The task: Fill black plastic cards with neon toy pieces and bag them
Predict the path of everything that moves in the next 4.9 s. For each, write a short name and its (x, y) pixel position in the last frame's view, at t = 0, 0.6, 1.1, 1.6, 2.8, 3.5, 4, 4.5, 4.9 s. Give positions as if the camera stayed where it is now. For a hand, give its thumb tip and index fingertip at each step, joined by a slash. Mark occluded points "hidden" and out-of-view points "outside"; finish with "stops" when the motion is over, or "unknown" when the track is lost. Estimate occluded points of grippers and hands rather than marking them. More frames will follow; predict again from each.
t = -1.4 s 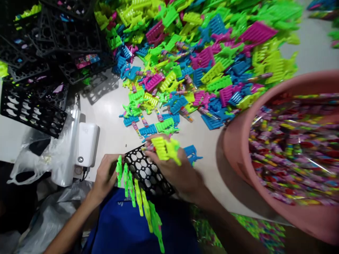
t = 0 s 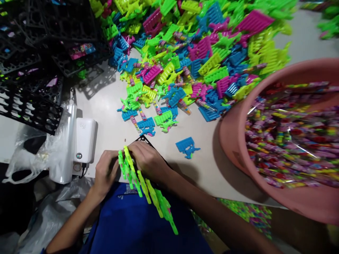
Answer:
black perforated plastic card: (143, 164) (149, 166) (148, 166) (149, 166) (145, 159) (145, 163) (139, 158) (138, 155) (140, 155)
yellow toy comb with candy tube: (130, 162) (129, 161) (130, 161) (127, 161) (129, 161) (122, 158) (115, 154) (114, 154) (119, 156)
blue toy comb with candy tube: (147, 127) (147, 127) (147, 127) (148, 121) (138, 167) (130, 164) (124, 159) (124, 160) (129, 162)
green toy comb with candy tube: (165, 121) (165, 121) (165, 121) (165, 121) (165, 121) (162, 117) (160, 123) (153, 158) (141, 164)
left hand: (119, 159)/(123, 157) (119, 159)/(123, 154) (121, 162)/(124, 153) (119, 162)/(122, 156) (123, 164)/(125, 155) (117, 161)/(120, 153) (113, 160)/(114, 153) (116, 161)/(113, 156) (118, 162)/(116, 152)
right hand: (130, 151)/(126, 156) (148, 133)/(129, 131) (154, 117)/(144, 119) (151, 115)/(147, 114) (141, 160)/(131, 160) (168, 113)/(153, 107) (166, 122)/(159, 120) (141, 160)/(134, 159) (139, 161)/(133, 161)

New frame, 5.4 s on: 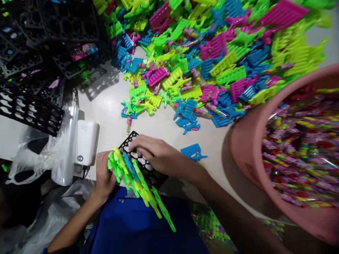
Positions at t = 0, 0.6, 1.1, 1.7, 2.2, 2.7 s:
black perforated plastic card: (141, 161) (142, 164) (144, 163) (144, 163) (143, 165) (145, 167)
blue toy comb with candy tube: (129, 113) (143, 128) (167, 176) (151, 188) (151, 190) (146, 188)
right hand: (136, 147)/(127, 149) (151, 134)/(141, 118) (152, 175)/(147, 171) (152, 175)/(142, 177) (150, 177)/(140, 177) (152, 124)/(136, 113)

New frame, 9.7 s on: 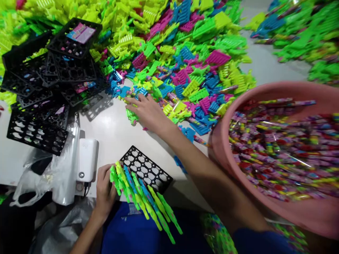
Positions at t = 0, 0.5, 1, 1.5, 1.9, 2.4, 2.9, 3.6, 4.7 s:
black perforated plastic card: (142, 175) (142, 180) (141, 177) (141, 176) (141, 177) (145, 178) (146, 181) (142, 173) (143, 175)
yellow toy comb with candy tube: (120, 171) (126, 175) (126, 175) (128, 176) (129, 177) (128, 175) (125, 173) hidden hidden
blue toy comb with candy tube: (146, 192) (148, 203) (148, 201) (149, 203) (150, 204) (150, 204) (145, 198) hidden hidden
green toy comb with candy tube: (169, 212) (169, 230) (171, 231) (171, 233) (171, 234) (172, 236) (170, 232) (168, 216) (168, 223)
green toy comb with candy tube: (132, 116) (139, 149) (136, 156) (156, 153) (147, 167) (137, 172) (133, 170) (127, 168) (129, 169)
yellow toy comb with candy tube: (138, 110) (138, 110) (138, 110) (138, 110) (138, 110) (138, 110) (138, 110) (159, 161) (137, 177)
right hand: (137, 111)/(127, 111) (135, 155)/(135, 152) (137, 158)/(137, 161) (137, 157)/(137, 157) (137, 165)/(130, 167) (132, 163)/(130, 166) (149, 116)/(138, 110) (142, 163)/(140, 148) (142, 155)/(125, 144)

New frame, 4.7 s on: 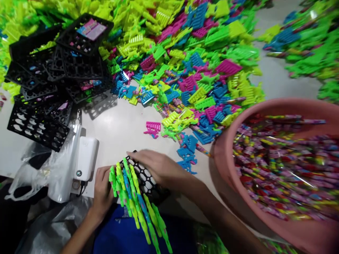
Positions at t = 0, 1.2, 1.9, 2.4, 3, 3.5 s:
yellow toy comb with candy tube: (171, 120) (159, 154) (157, 187) (146, 192) (142, 187) (140, 186)
right hand: (143, 158)/(126, 146) (161, 172)/(153, 159) (144, 180)/(138, 180) (143, 179)/(135, 182) (143, 153)/(134, 152) (136, 99)/(136, 99)

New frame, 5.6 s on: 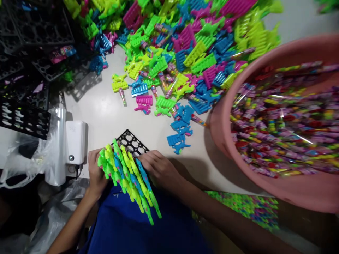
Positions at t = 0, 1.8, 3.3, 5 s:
green toy comb with candy tube: (158, 67) (163, 129) hidden hidden
yellow toy comb with candy tube: (136, 69) (136, 69) (136, 69) (169, 186)
right hand: (143, 165)/(133, 166) (155, 135)/(156, 130) (147, 110)/(128, 105) (158, 180)/(147, 176)

